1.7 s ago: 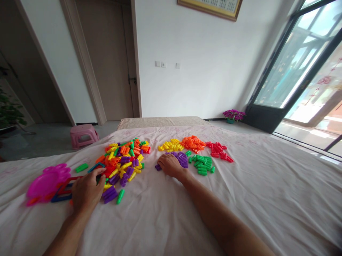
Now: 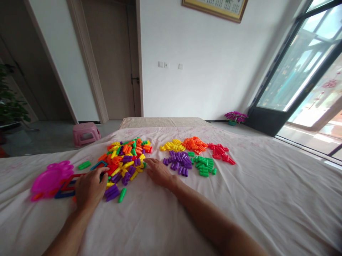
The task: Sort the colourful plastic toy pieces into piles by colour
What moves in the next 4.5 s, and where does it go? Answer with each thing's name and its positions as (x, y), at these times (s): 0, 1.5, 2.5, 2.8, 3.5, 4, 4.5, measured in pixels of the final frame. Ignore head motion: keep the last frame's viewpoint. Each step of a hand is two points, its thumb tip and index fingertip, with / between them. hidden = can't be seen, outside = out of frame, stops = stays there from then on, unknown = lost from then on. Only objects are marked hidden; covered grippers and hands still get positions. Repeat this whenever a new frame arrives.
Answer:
yellow ribbed toy block: (139, 169) (155, 157) (161, 154) stops
green ribbed toy block: (145, 165) (146, 174) stops
right hand: (147, 170)/(142, 161) (154, 158)/(156, 158) (156, 165)/(152, 161) (156, 166)/(152, 161) (156, 167)/(151, 164) (155, 168)/(150, 167) (155, 169)/(149, 164)

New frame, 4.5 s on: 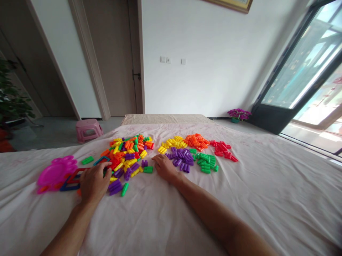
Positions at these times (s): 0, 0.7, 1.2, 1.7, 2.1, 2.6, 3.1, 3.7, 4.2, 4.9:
green ribbed toy block: (148, 170) (144, 174) (172, 148) (193, 151) hidden hidden hidden hidden hidden hidden
right hand: (157, 165)/(151, 160) (143, 181)/(140, 166) (176, 147)/(171, 146) (196, 150)/(193, 147) (198, 154)/(196, 154) (186, 150)/(187, 153) (192, 148)/(191, 148) (192, 146)/(190, 145) (188, 143)/(187, 142) (180, 147)/(176, 145)

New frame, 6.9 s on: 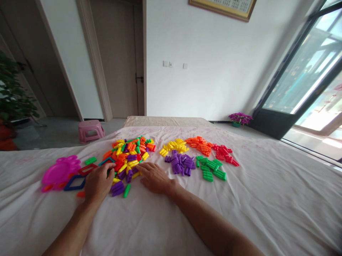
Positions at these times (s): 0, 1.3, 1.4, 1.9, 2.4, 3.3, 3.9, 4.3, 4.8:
purple ribbed toy block: (135, 171) (137, 173) (139, 173) (139, 173) (140, 175) stops
right hand: (142, 181)/(135, 167) (144, 178)/(142, 175) (145, 177)/(142, 172) (145, 178)/(141, 172) (146, 179)/(143, 174) stops

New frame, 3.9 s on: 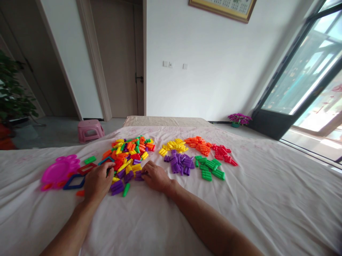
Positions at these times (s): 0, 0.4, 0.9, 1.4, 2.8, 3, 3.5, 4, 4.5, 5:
right hand: (144, 177)/(143, 174) (145, 177)/(143, 174) (145, 177)/(143, 174) (146, 178)/(144, 174) (180, 151)/(178, 149) (168, 156)/(164, 156) (137, 186)/(128, 173) (142, 182)/(131, 180) stops

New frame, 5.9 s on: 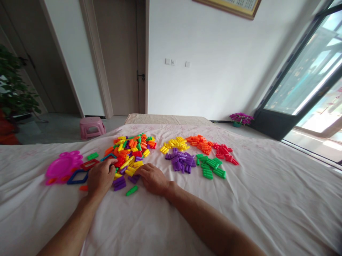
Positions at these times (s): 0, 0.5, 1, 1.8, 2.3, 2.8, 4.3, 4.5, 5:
purple ribbed toy block: (134, 178) (134, 178) (134, 178) (143, 176) (142, 176) (146, 173) (144, 178) stops
yellow ribbed toy block: (131, 171) (131, 171) (131, 171) (136, 174) (134, 178) (136, 172) (165, 152) hidden hidden
yellow ribbed toy block: (138, 164) (138, 164) (138, 164) (138, 164) (138, 164) (138, 164) (138, 164) (138, 164) (146, 165)
left hand: (112, 165)/(116, 161) (113, 165)/(116, 161) (113, 165)/(115, 160) (114, 165)/(117, 164) (123, 165)/(125, 162) (133, 173)/(135, 171) (114, 164)/(116, 162) stops
right hand: (144, 178)/(134, 176) (143, 178)/(133, 176) (143, 178)/(133, 176) (148, 173)/(143, 171) (138, 182)/(139, 174) (140, 179)/(141, 171) (166, 152)/(162, 150) (153, 162)/(149, 160) (150, 168)/(145, 160)

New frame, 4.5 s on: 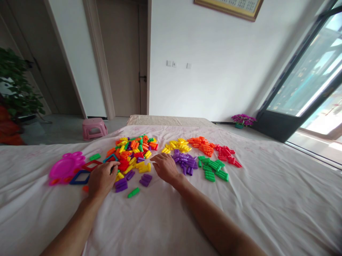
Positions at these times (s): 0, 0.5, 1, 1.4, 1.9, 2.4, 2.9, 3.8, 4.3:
yellow ribbed toy block: (148, 167) (148, 167) (157, 162) (172, 148) hidden hidden hidden hidden hidden
right hand: (155, 164)/(151, 162) (152, 170)/(146, 162) (158, 163)/(153, 160) (171, 153)/(168, 144) (151, 169)/(149, 167) (153, 170)/(149, 170) stops

